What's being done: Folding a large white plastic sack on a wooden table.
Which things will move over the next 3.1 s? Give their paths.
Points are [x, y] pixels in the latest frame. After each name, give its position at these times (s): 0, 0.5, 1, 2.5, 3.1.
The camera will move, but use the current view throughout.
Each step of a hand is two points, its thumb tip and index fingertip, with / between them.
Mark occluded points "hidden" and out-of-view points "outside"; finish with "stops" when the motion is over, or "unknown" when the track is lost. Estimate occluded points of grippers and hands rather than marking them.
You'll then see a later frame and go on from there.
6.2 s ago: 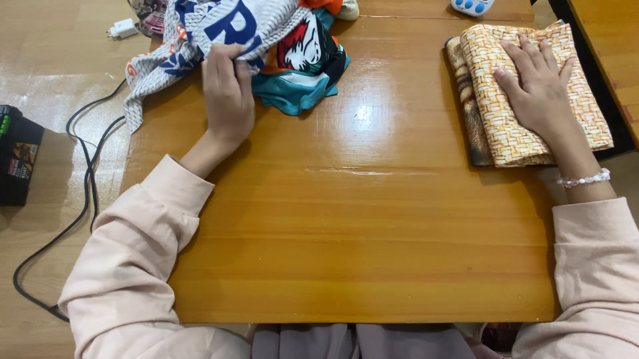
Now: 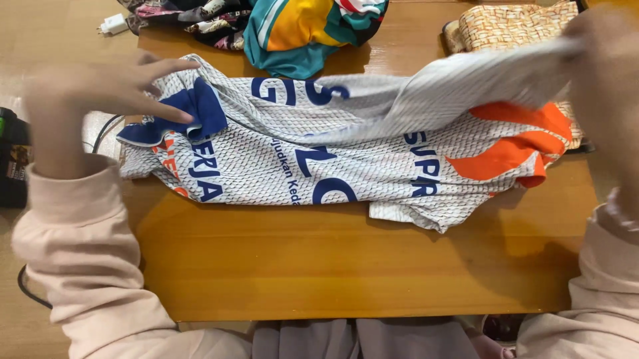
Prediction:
white BULOG-printed sack: [334, 145] [336, 134] [337, 109] [339, 113] [345, 115]
left hand: [187, 121]/[189, 61] [142, 73]/[146, 82] [129, 24]/outside [82, 127]/[88, 127] [238, 177]/[225, 133]

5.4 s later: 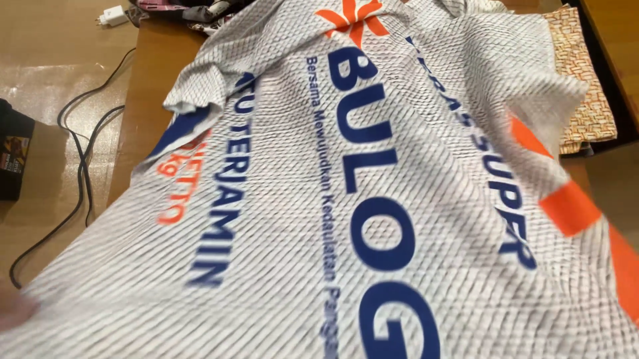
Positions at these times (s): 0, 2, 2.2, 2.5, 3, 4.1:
white BULOG-printed sack: hidden [338, 181] [340, 181] [331, 171] [324, 170] [317, 174]

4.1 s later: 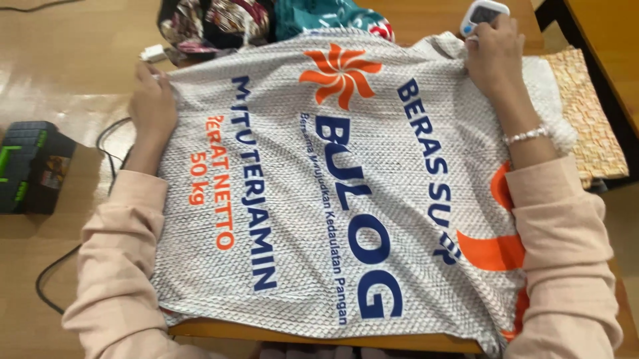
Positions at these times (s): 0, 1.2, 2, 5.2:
left hand: [163, 75]/[152, 70] [161, 75]/[153, 73] [165, 75]/[157, 73] [145, 77]/[128, 47]
right hand: [473, 43]/[473, 37] [472, 53]/[491, 27] [489, 54]/[501, 37] unknown

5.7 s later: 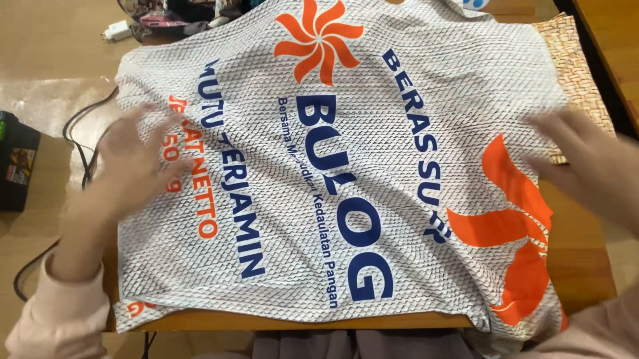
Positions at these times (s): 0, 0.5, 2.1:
left hand: [192, 165]/[180, 119] [267, 339]/[289, 280] [183, 322]/[189, 291]
right hand: [544, 159]/[550, 119] [550, 324]/[564, 266] unknown

